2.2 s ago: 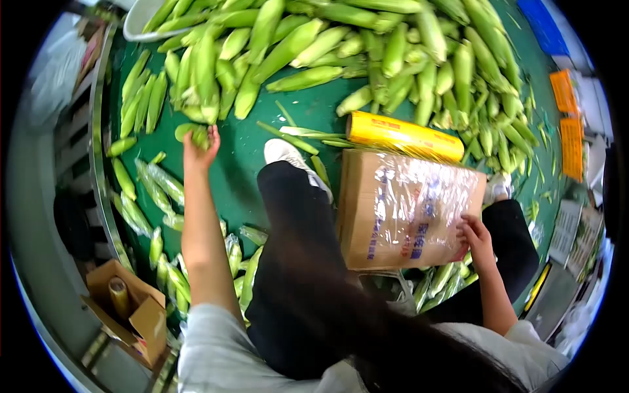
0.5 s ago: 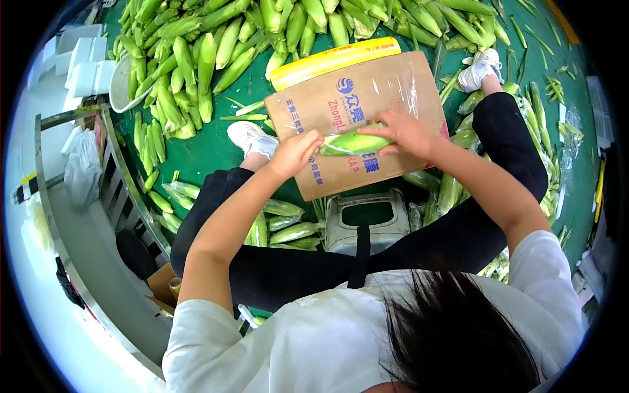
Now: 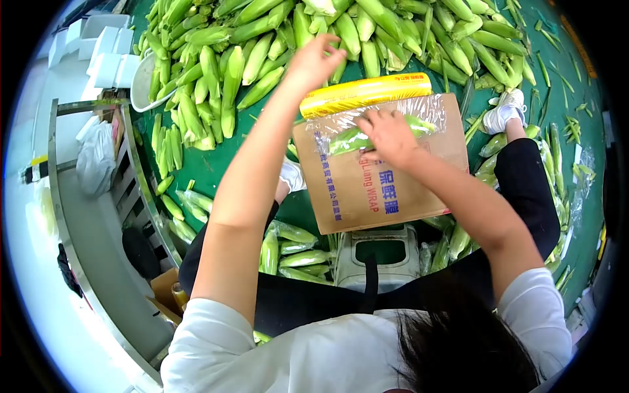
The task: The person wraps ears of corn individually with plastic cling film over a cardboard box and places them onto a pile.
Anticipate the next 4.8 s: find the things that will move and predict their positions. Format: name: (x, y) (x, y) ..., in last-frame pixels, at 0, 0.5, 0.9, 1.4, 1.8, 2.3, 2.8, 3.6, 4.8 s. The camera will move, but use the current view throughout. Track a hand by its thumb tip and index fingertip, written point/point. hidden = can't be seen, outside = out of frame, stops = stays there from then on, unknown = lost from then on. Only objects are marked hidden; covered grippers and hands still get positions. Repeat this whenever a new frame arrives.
gray plastic stool: (377, 257) (377, 257) hidden hidden hidden (383, 249) (393, 241) (375, 252) (375, 252)
ear of corn: (378, 136) (386, 252) (436, 289) (434, 318) (522, 289) hidden hidden hidden hidden
ear of corn: hidden hidden hidden hidden hidden hidden hidden (455, 49) (396, 133)
left hand: (346, 56)/(335, 41) (411, 141)/(417, 117) (394, 257)/(412, 243) (402, 318)/(418, 306) (447, 347)/(433, 337) (411, 266)/(395, 266) (394, 233)/(383, 237) (383, 207)/(397, 184) (375, 149)/(378, 122)
right hand: (366, 141)/(363, 114) (380, 272)/(379, 249) (439, 333)/(430, 305) (429, 349)/(425, 303) (517, 311)/(531, 305) (569, 145)/(583, 127) (543, 111)/(541, 100) (456, 63)/(466, 52) (452, 156)/(449, 159)

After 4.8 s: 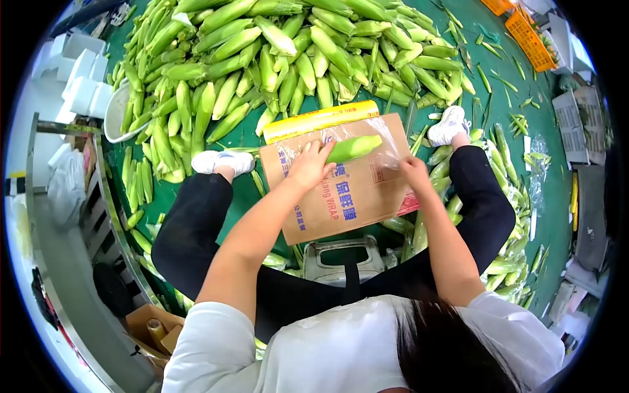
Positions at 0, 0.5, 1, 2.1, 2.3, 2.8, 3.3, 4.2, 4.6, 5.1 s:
ear of corn: (349, 149) (327, 162) (340, 186) (357, 278) (408, 227) (419, 233) hidden hidden hidden hidden
pale ear of corn: (275, 35) (275, 35) (275, 35) (275, 35) (275, 35) (275, 35) (279, 34) (332, 159) (329, 157) (333, 166)
left hand: (332, 165)/(333, 141) (311, 191)/(301, 168) (306, 188)/(307, 183) (366, 172)/(370, 151) (358, 245)/(369, 223) (385, 238)/(397, 223) (285, 31)/(276, 43) (331, 173)/(332, 147) (279, 226)/(279, 205) (305, 171)/(307, 169)
right hand: (399, 163)/(397, 167) (342, 166)/(337, 144) (357, 194)/(346, 177) (354, 295)/(347, 280) (404, 206)/(387, 218) (442, 259)/(439, 222) (490, 175)/(499, 158) (334, 157)/(334, 149) (329, 165)/(324, 149) (332, 163)/(327, 154)

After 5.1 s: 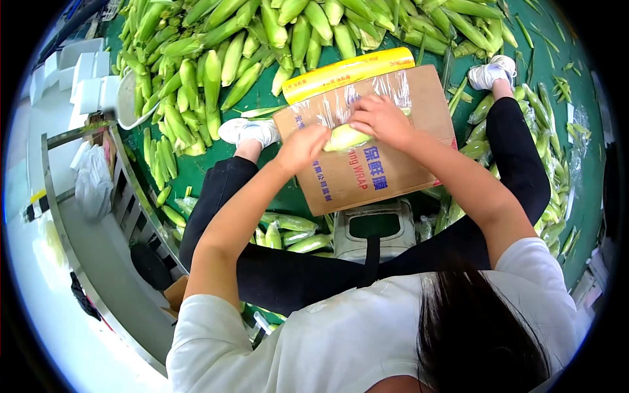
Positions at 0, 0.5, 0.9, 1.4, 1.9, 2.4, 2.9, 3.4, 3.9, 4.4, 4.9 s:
pale ear of corn: (356, 134) (369, 88) (379, 139) (392, 264) (482, 274) (566, 156) hidden hidden hidden hidden hidden
ear of corn: hidden hidden hidden hidden hidden (271, 14) (317, 44) (361, 119) (369, 139) (354, 113) (382, 219)
left hand: (325, 139)/(326, 136) (346, 107)/(344, 83) (363, 140)/(352, 130) (394, 135)/(409, 119) (412, 225)/(437, 217) (290, 24)/(267, 24) (331, 69)/(309, 52) (353, 132)/(365, 108) (328, 164)/(327, 161) (311, 51)/(295, 35) (396, 143)/(411, 124)
right hand: (356, 128)/(350, 117) (356, 109)/(351, 82) (369, 152)/(364, 127) (397, 279)/(384, 262) (446, 247)/(419, 254) (562, 186)/(573, 180) (440, 113)/(451, 116) (376, 128)/(384, 121) (389, 148)/(365, 128) (339, 98)/(341, 86) (384, 242)/(370, 227)

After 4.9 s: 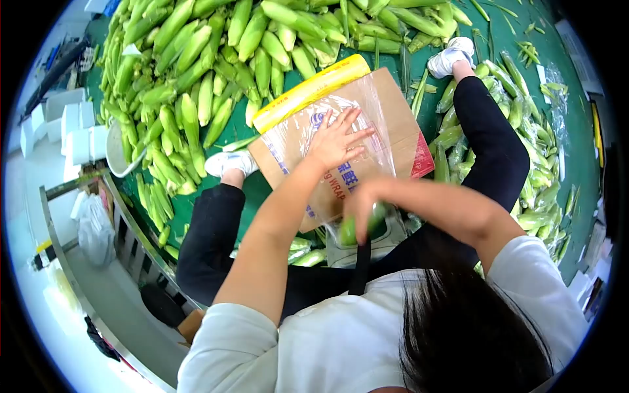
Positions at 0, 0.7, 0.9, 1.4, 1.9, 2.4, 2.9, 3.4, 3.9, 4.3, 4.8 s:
ear of corn: (362, 223) (425, 227) (472, 111) (512, 60) hidden hidden hidden hidden hidden hidden hidden
ear of corn: hidden hidden hidden outside (333, 139) (311, 145) (324, 169) (325, 142) (397, 286) (433, 259) (447, 170)
left hand: (362, 150)/(373, 129) (386, 209)/(401, 193) (397, 148)/(409, 139) outside (313, 161)/(315, 132) (299, 179)/(297, 178) (317, 148)/(318, 138) (338, 107)/(345, 94) (361, 155)/(371, 135) (384, 244)/(408, 228) (423, 182)/(436, 155)
right hand: (365, 244)/(353, 233) (428, 257)/(408, 223) (479, 141)/(481, 100) (515, 89)/(521, 75) (396, 138)/(398, 141) (338, 150)/(312, 132) (324, 143)/(323, 126) (322, 159)/(304, 136) (404, 303)/(385, 282) (412, 249)/(398, 253) (470, 186)/(460, 146)

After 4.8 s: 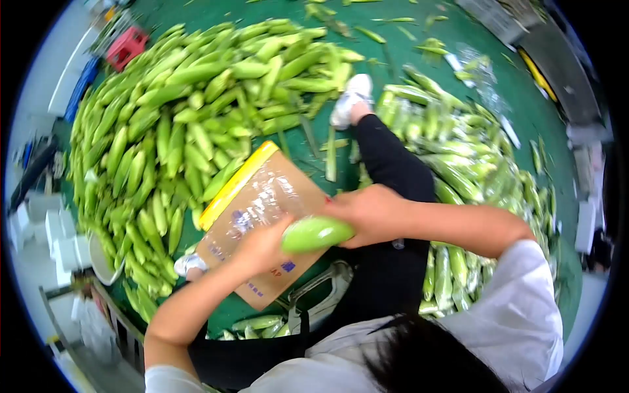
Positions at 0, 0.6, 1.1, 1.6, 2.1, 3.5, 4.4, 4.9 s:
ear of corn: hidden (199, 130) (243, 219) (231, 241) (221, 228) (227, 231) (238, 245) (233, 236)
left hand: (302, 252)/(308, 224) (211, 134)/(202, 139) (235, 243)/(229, 217) (241, 271)/(229, 258) (219, 246)/(212, 244) (239, 253)/(241, 253) (231, 272)/(225, 264) (217, 235)/(205, 232)
right hand: (349, 238)/(320, 210) (449, 126)/(454, 108) (298, 212)/(302, 213) (249, 240)/(223, 231) (241, 232)/(222, 216) (247, 233)/(228, 219) (258, 242)/(234, 236) (224, 222)/(218, 211)

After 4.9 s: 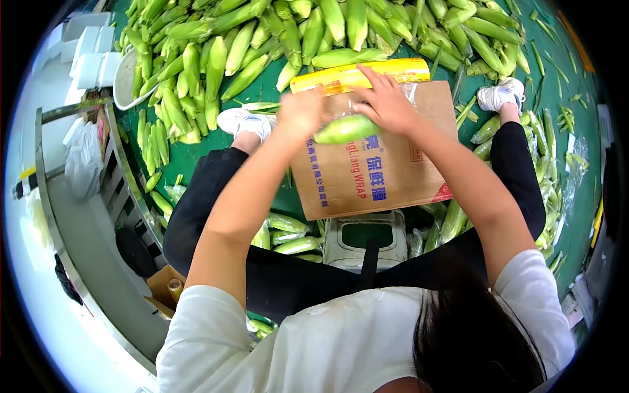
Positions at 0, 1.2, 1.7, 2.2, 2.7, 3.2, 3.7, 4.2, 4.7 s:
ear of corn: (350, 129) (476, 242) (510, 192) hidden hidden hidden hidden hidden hidden
ear of corn: (347, 58) (347, 58) (347, 58) (352, 55) (384, 133) (355, 128) (365, 143) (368, 138) (426, 252)
left hand: (327, 115)/(309, 101) (388, 259)/(400, 253) (454, 188)/(468, 170) (348, 65)/(331, 50) (372, 147)/(380, 120) (333, 169)/(331, 163) (345, 129)/(345, 108) (395, 105)/(407, 94) (398, 202)/(415, 192)
right hand: (357, 107)/(354, 90) (487, 235)/(457, 239) (530, 228)/(542, 207) (548, 227)/(559, 219) (448, 163)/(446, 168) (379, 143)/(371, 118) (382, 125)/(384, 118) (363, 157)/(354, 130) (444, 267)/(416, 248)

